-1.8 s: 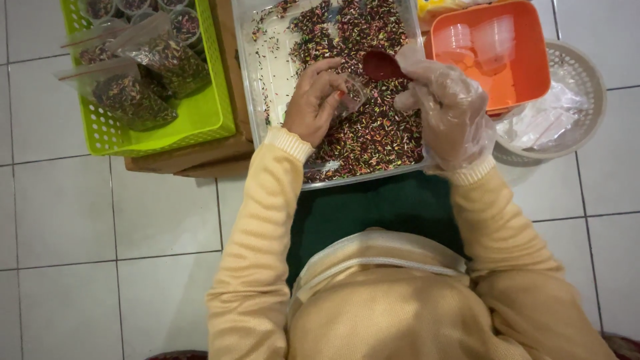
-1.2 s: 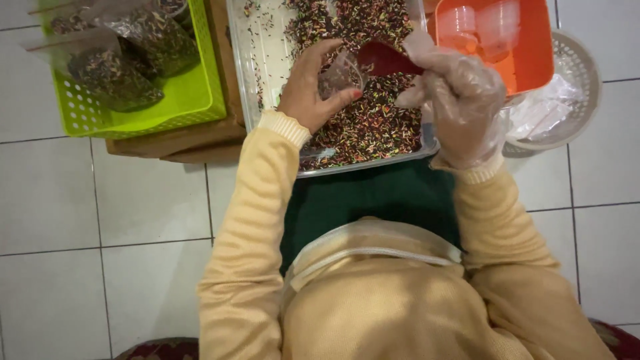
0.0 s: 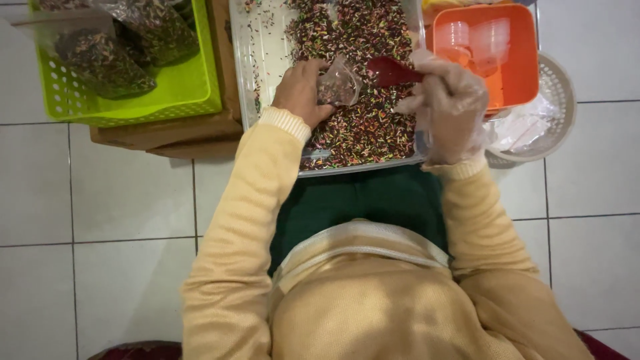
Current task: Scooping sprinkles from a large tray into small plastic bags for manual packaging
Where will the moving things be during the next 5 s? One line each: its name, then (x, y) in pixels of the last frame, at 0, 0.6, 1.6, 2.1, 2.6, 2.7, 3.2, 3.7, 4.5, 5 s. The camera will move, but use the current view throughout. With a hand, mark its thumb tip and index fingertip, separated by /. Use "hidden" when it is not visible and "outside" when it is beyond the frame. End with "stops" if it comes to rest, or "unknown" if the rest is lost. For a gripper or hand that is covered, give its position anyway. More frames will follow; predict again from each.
dark red plastic spoon: (394, 72) (383, 70) (390, 79) (392, 71) (381, 67) (390, 62) (392, 66) (394, 64) (365, 79) (374, 77)
right hand: (431, 66)/(413, 74) (409, 77)/(399, 69) (428, 76)/(414, 83) (419, 79)/(406, 73) (416, 76)/(407, 74) (416, 71)/(409, 69) (428, 66)/(410, 65) (420, 71)/(411, 69) (399, 87)/(388, 78) (406, 79)/(391, 72)

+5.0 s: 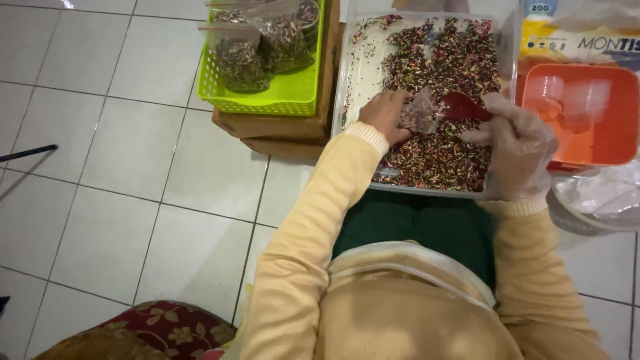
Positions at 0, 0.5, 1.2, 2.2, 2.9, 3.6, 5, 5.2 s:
dark red plastic spoon: (465, 108) (471, 99) (473, 106) (480, 107) (473, 117) (476, 106) (471, 116) (464, 109)
right hand: (498, 114)/(484, 106) (494, 117)/(491, 105) (503, 114)/(496, 108) (503, 116)/(496, 107) (502, 123)/(491, 113) (501, 114)/(492, 112) (509, 118)/(497, 116) (502, 115)/(491, 110)

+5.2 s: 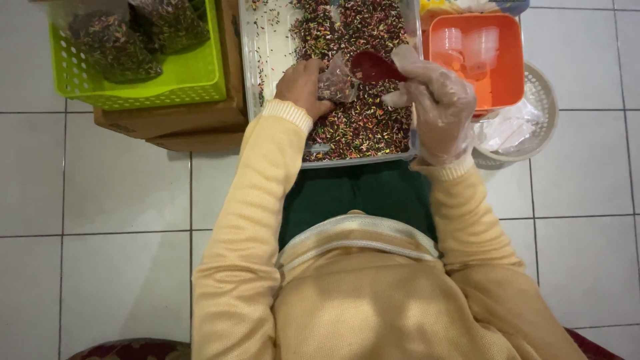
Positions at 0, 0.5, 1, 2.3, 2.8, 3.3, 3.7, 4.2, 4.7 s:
dark red plastic spoon: (377, 68) (385, 75) (386, 64) (399, 79) (388, 67) (400, 76) (396, 60) (394, 75) (397, 60)
right hand: (413, 69)/(403, 66) (418, 73)/(406, 72) (414, 69)/(407, 65) (423, 81)/(413, 75) (419, 73)/(413, 67) (433, 65)/(417, 70) (418, 66)/(415, 62) (426, 66)/(415, 67) (423, 58)/(416, 55)

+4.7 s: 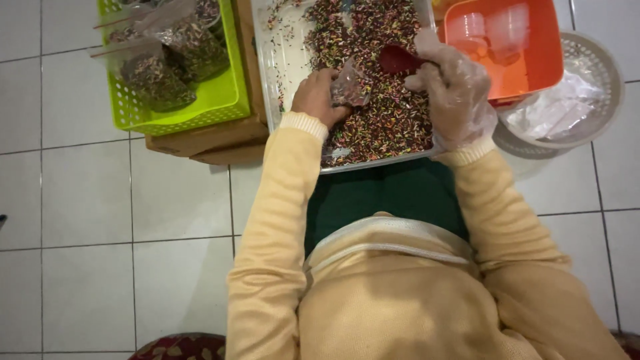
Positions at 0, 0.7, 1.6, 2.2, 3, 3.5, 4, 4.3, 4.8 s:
dark red plastic spoon: (402, 60) (391, 64) (398, 56) (403, 66) (399, 76) (389, 69) (402, 71) (403, 69) (401, 66)
small clear plastic bag of sprinkles: (349, 87) (347, 86) (347, 89) (347, 88) (346, 88) (347, 88) (355, 83) (346, 81) (323, 87)
left hand: (346, 112)/(334, 76) (346, 112)/(333, 77) (345, 113)/(332, 78) (344, 113)/(333, 78) (344, 113)/(332, 77) (350, 113)/(334, 73) (360, 92)/(354, 82) (347, 86)/(341, 87) (311, 86)/(314, 88)
right hand: (429, 54)/(421, 53) (422, 62)/(416, 64) (426, 55)/(419, 53) (435, 55)/(425, 57) (429, 66)/(416, 70) (422, 67)/(416, 68) (432, 68)/(423, 66) (426, 68)/(421, 62) (428, 72)/(425, 66)

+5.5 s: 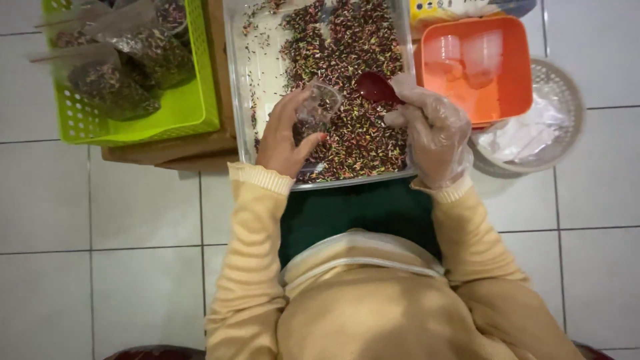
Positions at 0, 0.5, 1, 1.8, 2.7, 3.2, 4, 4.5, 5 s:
dark red plastic spoon: (380, 89) (369, 102) (359, 97) (367, 101) (359, 100) (365, 105) (372, 86) (373, 96) (366, 91)
left hand: (323, 135)/(309, 93) (317, 144)/(292, 95) (317, 142)/(298, 102) (312, 141)/(294, 102) (311, 137)/(296, 104) stops
right hand: (403, 100)/(398, 91) (393, 108)/(389, 99) (390, 112)/(388, 107) (401, 105)/(395, 99) (393, 110)/(388, 106) (388, 114)/(386, 106) (399, 108)/(390, 103) (403, 107)/(399, 96) (392, 109)/(383, 103)

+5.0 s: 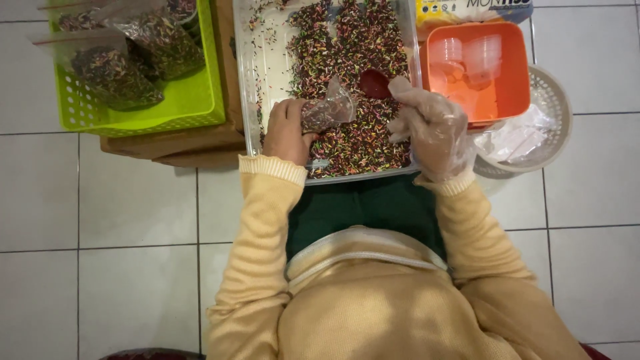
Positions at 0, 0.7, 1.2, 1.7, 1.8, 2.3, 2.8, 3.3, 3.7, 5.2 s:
dark red plastic spoon: (379, 85) (383, 82) (385, 89) (377, 88) (376, 92) (365, 89) (379, 97) (383, 78) (384, 84) (368, 91)
right hand: (404, 103)/(395, 96) (411, 103)/(402, 95) (416, 101)/(413, 89) (400, 104)/(392, 98) (395, 104)/(389, 96) (405, 104)/(399, 102) (410, 104)/(405, 91) (404, 99)/(398, 93) (406, 103)/(398, 96) (401, 105)/(396, 105)

